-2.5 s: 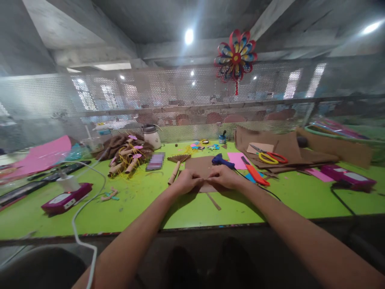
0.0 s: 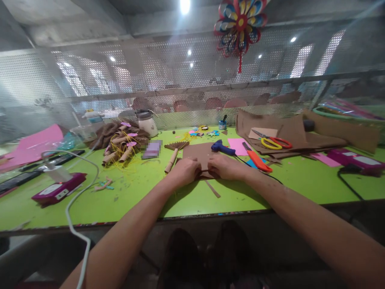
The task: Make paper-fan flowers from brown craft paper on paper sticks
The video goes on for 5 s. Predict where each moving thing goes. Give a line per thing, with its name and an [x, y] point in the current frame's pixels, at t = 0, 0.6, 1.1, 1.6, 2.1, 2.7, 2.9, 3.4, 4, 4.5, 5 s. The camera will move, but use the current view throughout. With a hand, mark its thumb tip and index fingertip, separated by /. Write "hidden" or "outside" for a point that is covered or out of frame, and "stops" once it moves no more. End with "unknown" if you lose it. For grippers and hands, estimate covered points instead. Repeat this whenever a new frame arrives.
left hand: [198, 170]/[198, 175] [194, 172]/[194, 176] [195, 171]/[197, 175] [202, 166]/[195, 175] [202, 166]/[202, 171] [201, 168]/[201, 173] [200, 169]/[202, 173] [198, 168]/[197, 174] [200, 164]/[200, 170] [200, 159]/[203, 162] [201, 168]/[199, 173]
right hand: [212, 170]/[212, 173] [216, 172]/[215, 172] [215, 173]/[213, 175] [210, 168]/[210, 172] [204, 167]/[207, 172] [207, 169]/[210, 170] [208, 169]/[211, 170] [210, 166]/[216, 170] [214, 159]/[206, 153] [209, 166]/[207, 170] [205, 170]/[205, 173]

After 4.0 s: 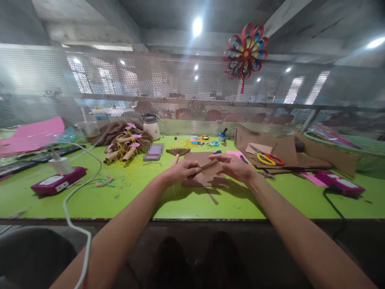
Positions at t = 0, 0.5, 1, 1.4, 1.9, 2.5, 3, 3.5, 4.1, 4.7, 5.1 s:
small pleated brown paper sheet: [208, 172] [209, 176] [203, 178] [204, 180] [205, 180] [206, 180] [206, 180] [206, 180] stops
left hand: [202, 170]/[201, 176] [202, 165]/[204, 169] [202, 174]/[199, 179] [200, 176]/[198, 178] [203, 177]/[202, 179] [201, 176]/[197, 180] [199, 177]/[195, 180] [196, 179]/[196, 182] [201, 168]/[200, 175] [205, 173]/[202, 180] [205, 174]/[199, 181]
right hand: [217, 166]/[209, 160] [211, 172]/[209, 176] [206, 176]/[205, 179] [206, 177]/[205, 179] [207, 177]/[207, 180] [213, 178]/[213, 181] [215, 179]/[214, 181] [214, 180]/[214, 181] [216, 176]/[215, 176] [206, 175]/[208, 178] [211, 175]/[212, 177]

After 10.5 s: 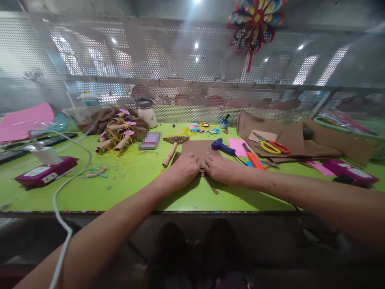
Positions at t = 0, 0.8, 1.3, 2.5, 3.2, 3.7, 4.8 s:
small pleated brown paper sheet: [202, 169] [199, 167] [200, 165] [204, 158] [203, 170] stops
left hand: [197, 169]/[194, 172] [198, 158]/[192, 168] unknown
right hand: [208, 171]/[208, 172] [205, 167]/[204, 168] [203, 161]/[206, 167] [216, 153]/[211, 157] [206, 170]/[204, 174] [203, 169]/[203, 172] [205, 167]/[207, 171]

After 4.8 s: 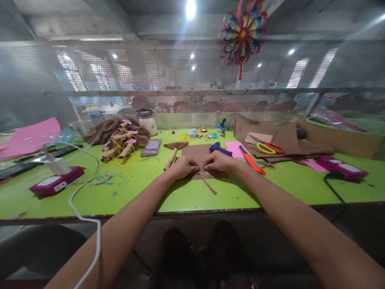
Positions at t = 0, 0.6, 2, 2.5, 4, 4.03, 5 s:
right hand: [205, 169]/[206, 173] [206, 169]/[205, 172] [212, 170]/[213, 171] [213, 173]/[213, 173] [201, 166]/[206, 170] [202, 166]/[206, 170] [207, 169]/[215, 174]

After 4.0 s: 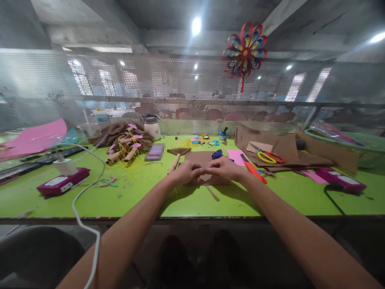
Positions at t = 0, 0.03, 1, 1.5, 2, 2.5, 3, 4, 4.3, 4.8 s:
right hand: [205, 171]/[209, 176] [206, 172]/[209, 176] [211, 174]/[218, 180] [219, 163]/[220, 170] [212, 172]/[210, 173] [209, 176]/[209, 180] [208, 177]/[207, 179] [208, 177]/[208, 180] [212, 177]/[213, 180] [212, 180]/[213, 182]

